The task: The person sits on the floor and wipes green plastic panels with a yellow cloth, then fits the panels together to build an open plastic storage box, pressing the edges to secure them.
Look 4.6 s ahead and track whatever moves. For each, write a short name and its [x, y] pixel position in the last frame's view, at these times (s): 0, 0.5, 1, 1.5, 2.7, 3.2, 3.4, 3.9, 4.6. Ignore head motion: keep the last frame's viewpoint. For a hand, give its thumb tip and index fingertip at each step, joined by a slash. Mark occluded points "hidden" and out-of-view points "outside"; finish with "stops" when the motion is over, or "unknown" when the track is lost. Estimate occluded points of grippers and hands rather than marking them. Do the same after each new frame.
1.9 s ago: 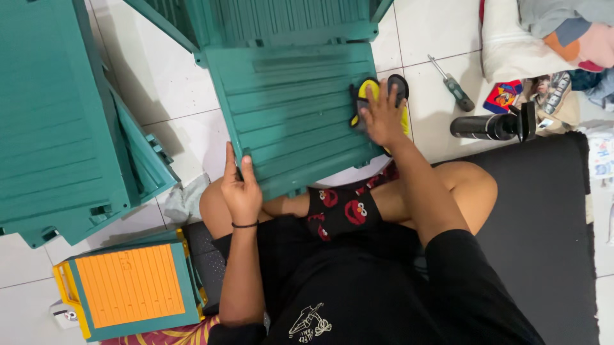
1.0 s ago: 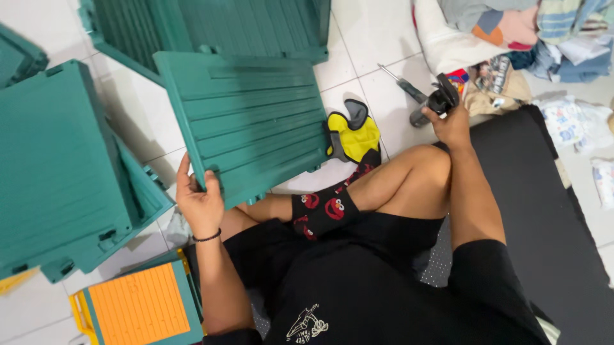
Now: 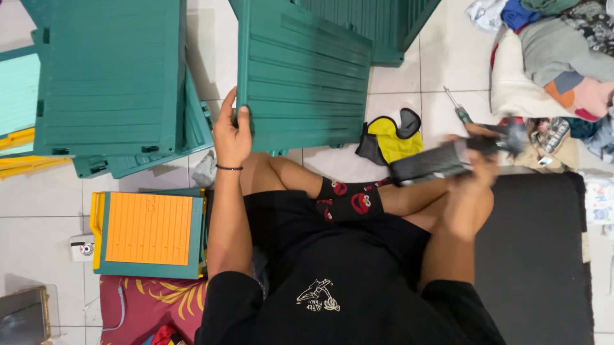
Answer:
green ribbed plastic panel: [303, 79] [300, 85] [299, 82] [301, 88] [302, 102] [296, 103] [297, 101] [296, 101] [298, 106]
yellow and grey cloth: [391, 139] [391, 139] [391, 139] [391, 139] [391, 139] [391, 139] [391, 139] [398, 159] [375, 124]
black spray bottle: [451, 159] [381, 173] [347, 122] [376, 127] [359, 165] [476, 153] stops
left hand: [244, 108]/[235, 87] [239, 119]/[228, 97] [236, 123]/[226, 103] [235, 130]/[224, 111] [240, 142]/[233, 123] [241, 143]/[235, 128] [242, 144]/[236, 129] [242, 145]/[234, 131] [249, 148]/[240, 133]
right hand: [471, 157]/[484, 133] [376, 164]/[376, 144] [340, 122]/[336, 108] [371, 107]/[369, 102] [361, 159]/[358, 137] [490, 134]/[510, 123] [489, 126]/[513, 121] [414, 135]/[411, 147] [391, 144]/[393, 147]

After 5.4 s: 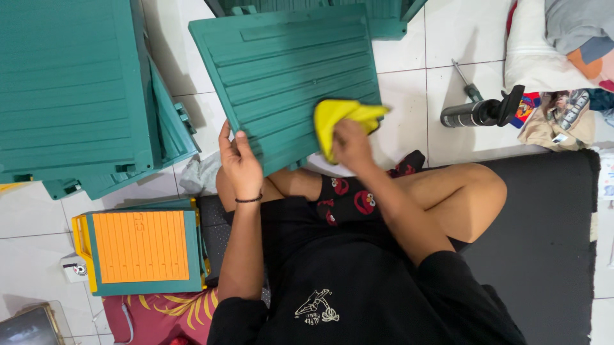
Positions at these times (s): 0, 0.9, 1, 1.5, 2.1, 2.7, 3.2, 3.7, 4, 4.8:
green ribbed plastic panel: [290, 84] [248, 69] [247, 77] [250, 80] [266, 79] [276, 81] [289, 85] [282, 64] [281, 77] [285, 80]
yellow and grey cloth: [343, 123] [359, 118] [361, 111] [355, 109] [354, 120] [347, 127] [334, 110] [281, 122] [325, 99] [365, 96]
left hand: [240, 134]/[231, 120] [209, 127]/[190, 115] [203, 126]/[189, 116] [198, 122]/[186, 109] [219, 122]/[201, 101] [225, 129]/[211, 112] [231, 132]/[224, 114] [234, 131]/[228, 112] [234, 135]/[227, 118] [239, 133]/[222, 119]
right hand: [335, 138]/[333, 128] [356, 124]/[370, 102] [352, 123]/[365, 96] [343, 134]/[345, 112] [337, 141]/[338, 123] [378, 120]/[363, 105] [328, 142]/[325, 138] [280, 170]/[268, 157] [327, 137]/[318, 120] [358, 99]/[360, 83]

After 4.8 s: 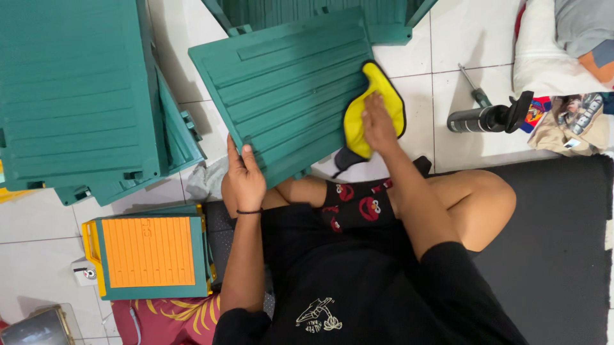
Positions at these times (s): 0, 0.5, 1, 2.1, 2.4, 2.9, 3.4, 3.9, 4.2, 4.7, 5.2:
yellow and grey cloth: [372, 115] [319, 127] [371, 128] [367, 129] [358, 131] [370, 128] [366, 127] [378, 123] [366, 117] [305, 130] [396, 110]
right hand: [366, 109]/[367, 93] [311, 157]/[304, 139] [360, 135]/[360, 119] [349, 127]/[353, 125] [343, 132]/[345, 130] [354, 124]/[357, 124] [349, 125]/[352, 123] [360, 121]/[363, 120] [346, 137]/[344, 125] [281, 163]/[271, 145] [373, 104]/[382, 87]

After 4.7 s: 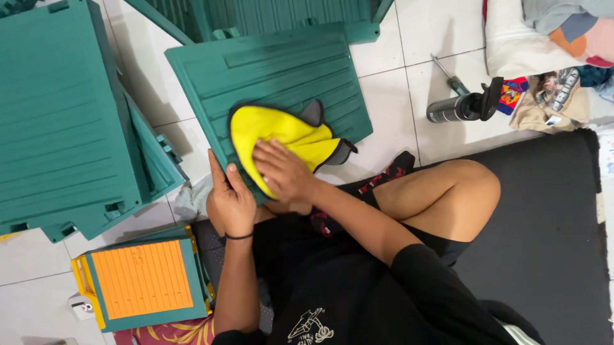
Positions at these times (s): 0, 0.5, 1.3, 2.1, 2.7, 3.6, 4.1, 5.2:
green ribbed plastic panel: [271, 105] [268, 111] [260, 110] [265, 110] [260, 113] [265, 117] [262, 121] [263, 115]
yellow and grey cloth: [286, 142] [378, 108] [349, 113] [325, 116] [366, 102] [291, 139] [368, 114] [329, 102]
left hand: [232, 167]/[209, 151] [229, 169]/[206, 156] [228, 169]/[202, 154] [233, 173]/[206, 158] [227, 175]/[202, 159] [238, 189]/[200, 161] [226, 180]/[199, 164] [240, 174]/[206, 157]
right hand: [266, 177]/[254, 161] [354, 105]/[362, 86] [323, 132]/[323, 119] [304, 141]/[299, 122] [352, 110]/[344, 95] [283, 157]/[263, 147] [349, 120]/[343, 106] [299, 119]/[306, 90]

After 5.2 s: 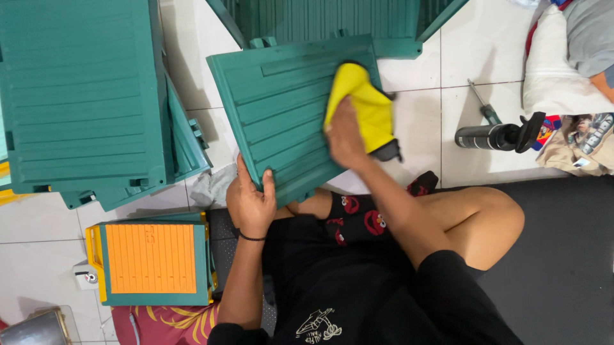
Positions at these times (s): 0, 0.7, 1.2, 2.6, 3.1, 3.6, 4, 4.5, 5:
green ribbed plastic panel: [299, 115] [297, 116] [304, 113] [343, 148] [336, 149] [334, 152] [331, 153] stops
yellow and grey cloth: [361, 111] [389, 110] [287, 120] [333, 128] [416, 126] [330, 132] [380, 128] [339, 135] [387, 124]
left hand: [267, 169]/[238, 148] [268, 173]/[242, 151] [271, 172]/[242, 149] [293, 159]/[269, 128] [287, 165]/[265, 134] [288, 167]/[262, 133] [286, 172]/[259, 139] [289, 173]/[260, 138] [283, 173]/[254, 144]
right hand: [328, 124]/[340, 97] [361, 118]/[370, 94] [269, 164]/[258, 141] [311, 161]/[304, 141] [405, 128]/[397, 122] [305, 163]/[298, 145] [366, 141]/[356, 131] [314, 161]/[305, 150] [367, 140]/[356, 131]

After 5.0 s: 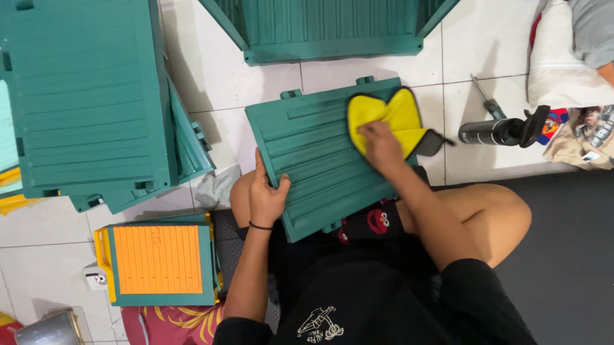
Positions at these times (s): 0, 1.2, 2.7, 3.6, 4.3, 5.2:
yellow and grey cloth: [390, 123] [401, 115] [313, 124] [408, 111] [407, 121] [394, 110]
left hand: [286, 175]/[256, 146] [296, 172]/[262, 139] [295, 170]/[271, 139] [291, 173]/[258, 140] [294, 174]/[260, 140] [292, 179]/[258, 147]
right hand: [370, 140]/[359, 130] [381, 136]/[377, 119] [297, 167]/[281, 139] [383, 124]/[380, 118] [386, 113]/[384, 97] [381, 120]/[369, 106]

